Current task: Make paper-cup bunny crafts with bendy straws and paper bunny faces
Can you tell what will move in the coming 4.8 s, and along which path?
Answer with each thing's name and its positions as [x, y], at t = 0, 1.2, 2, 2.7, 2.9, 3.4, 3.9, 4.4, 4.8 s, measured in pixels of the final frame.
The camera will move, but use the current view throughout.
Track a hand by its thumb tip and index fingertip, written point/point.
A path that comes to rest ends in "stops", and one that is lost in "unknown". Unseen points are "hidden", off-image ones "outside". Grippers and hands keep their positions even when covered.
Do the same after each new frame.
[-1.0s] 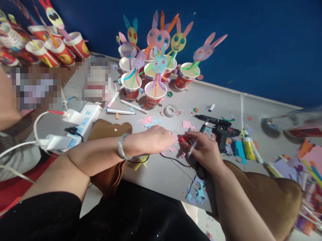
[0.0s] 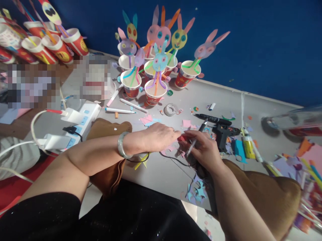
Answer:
clear pen with black grip: [194, 141] [198, 140] [195, 140] [249, 155] [227, 169] [189, 160] [188, 159] [196, 160] [202, 158]
left hand: [168, 137]/[173, 139] [166, 140]/[181, 140] [165, 140]/[179, 142] [174, 141]/[182, 141] [174, 141]/[185, 141] [172, 140]/[185, 139] [167, 141]/[185, 139] stops
right hand: [182, 140]/[183, 134] [186, 140]/[187, 131] [184, 140]/[183, 132] [232, 143]/[223, 125] [204, 155]/[197, 147] [183, 155]/[179, 153] [183, 155]/[179, 152] [186, 153]/[186, 153] [191, 150]/[191, 150]

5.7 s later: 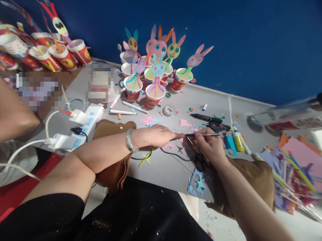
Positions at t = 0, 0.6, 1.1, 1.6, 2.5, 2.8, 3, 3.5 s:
clear pen with black grip: [205, 135] [196, 124] [188, 118] [185, 119] [192, 132] [200, 122] [195, 110] [195, 108]
small red round cap: [182, 137] [182, 135] [180, 136] [181, 136] [183, 135] [191, 122] [188, 112] [183, 112]
left hand: [167, 139]/[184, 136] [166, 138]/[183, 135] [166, 137]/[181, 137] [170, 138]/[180, 139] [175, 138]/[180, 140] [172, 128]/[177, 129] [171, 126]/[175, 126] [171, 121]/[173, 122]
right hand: [195, 131]/[196, 139] [191, 123]/[193, 134] [183, 122]/[187, 129] [181, 124]/[186, 130] [181, 137]/[182, 134] [189, 124]/[190, 121] [188, 115]/[186, 111] [184, 116]/[183, 109]

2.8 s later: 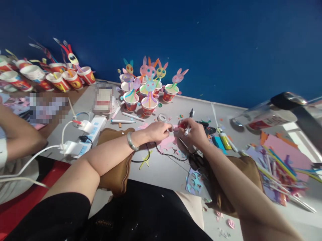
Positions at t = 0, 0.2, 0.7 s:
clear pen with black grip: [189, 125] [184, 116] [183, 115]
small red round cap: [181, 126] [178, 118] [174, 119]
left hand: [166, 132]/[171, 133] [165, 130]/[169, 130] [164, 126]/[167, 127]
right hand: [180, 128]/[180, 126] [178, 121]/[177, 118] [176, 122]/[174, 116]

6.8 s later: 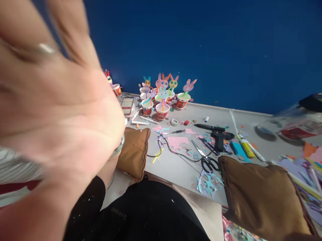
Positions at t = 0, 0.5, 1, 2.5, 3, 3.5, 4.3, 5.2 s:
pink paper piece: [178, 142] [178, 142] [179, 145] [186, 112] [184, 115] [179, 106] hidden [188, 118]
black-handled scissors: [205, 158] [205, 158] [205, 158] [205, 160] [219, 163] [240, 154] [207, 139] [222, 133]

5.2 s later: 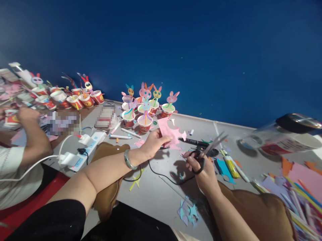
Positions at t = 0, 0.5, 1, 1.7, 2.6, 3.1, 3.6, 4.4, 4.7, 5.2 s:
pink paper piece: [171, 132] [167, 130] [173, 138] [173, 140] [172, 140] [172, 141] [171, 140] [174, 140] stops
black-handled scissors: [203, 154] [180, 161] [183, 159] stops
left hand: [176, 137]/[169, 138] [174, 133]/[170, 132] [180, 142]/[176, 143] [178, 144]/[176, 143] [177, 143]/[174, 142] [178, 145]/[173, 145] [178, 143]/[173, 144] [177, 143]/[173, 147] stops
right hand: [186, 155]/[189, 160] [173, 168]/[176, 167] [177, 167]/[177, 168] [179, 166]/[178, 170] [178, 163]/[180, 171] [179, 164]/[180, 171] [178, 162]/[180, 170] [178, 161]/[179, 168] [178, 162]/[179, 169] [179, 164]/[178, 169]

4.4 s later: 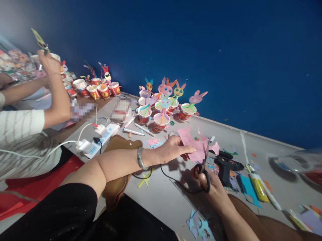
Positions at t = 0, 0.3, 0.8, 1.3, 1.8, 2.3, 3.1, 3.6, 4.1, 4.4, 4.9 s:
left hand: [199, 149]/[192, 153] [200, 149]/[191, 152] [199, 150]/[191, 154] [199, 150]/[191, 155] [198, 150]/[190, 155] [199, 151]/[191, 157] [198, 149]/[191, 153] [198, 149]/[187, 151] [198, 148]/[185, 150] stops

